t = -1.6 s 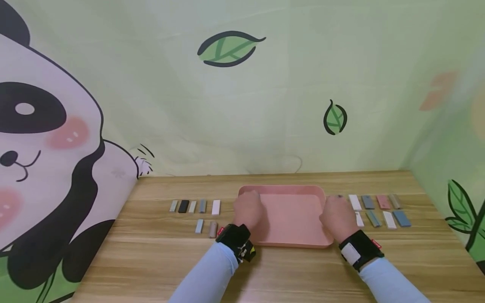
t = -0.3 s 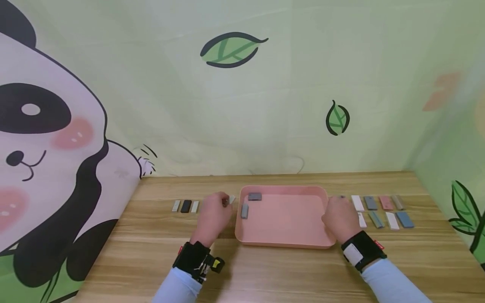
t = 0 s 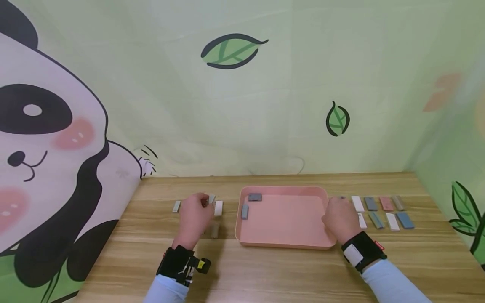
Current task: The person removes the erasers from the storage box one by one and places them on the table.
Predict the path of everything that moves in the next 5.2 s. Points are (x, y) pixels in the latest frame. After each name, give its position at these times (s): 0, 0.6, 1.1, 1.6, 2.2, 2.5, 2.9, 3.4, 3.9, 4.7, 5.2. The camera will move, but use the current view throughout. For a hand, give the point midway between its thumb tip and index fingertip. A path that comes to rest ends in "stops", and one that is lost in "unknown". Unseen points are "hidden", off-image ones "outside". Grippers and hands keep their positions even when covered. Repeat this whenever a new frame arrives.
pale green eraser: (212, 199) (192, 218) (192, 221) stops
blue eraser: (245, 212) (245, 212) (245, 212) (245, 212) hidden hidden hidden hidden (251, 209) (206, 198) (185, 210)
left hand: (211, 198) (193, 218) (191, 223) (210, 200) (253, 198) (252, 203) (251, 206) (251, 208) (250, 205) (209, 194) (188, 206)

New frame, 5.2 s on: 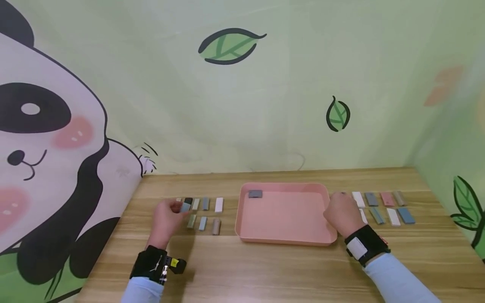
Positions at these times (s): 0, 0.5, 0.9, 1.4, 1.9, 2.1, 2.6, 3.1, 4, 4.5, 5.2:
blue eraser: (186, 207) (184, 213) (184, 214) (183, 216) stops
dark gray eraser: (255, 194) (255, 194) (255, 194) (255, 194) (255, 194) (255, 194) (255, 194) (258, 197) (262, 203) (237, 199) (200, 194)
left hand: (189, 204) (186, 210) (187, 211) (187, 203) (220, 178) (235, 177) (259, 186) (257, 190) (256, 198) unknown

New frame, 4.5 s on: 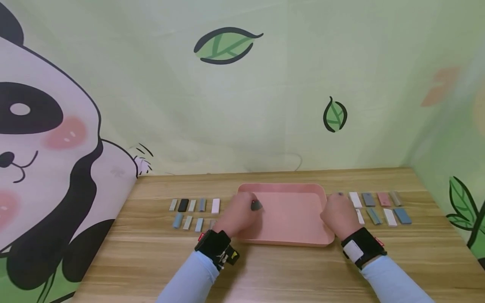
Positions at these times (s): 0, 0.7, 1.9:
dark gray eraser: (234, 200) (196, 195) (168, 217)

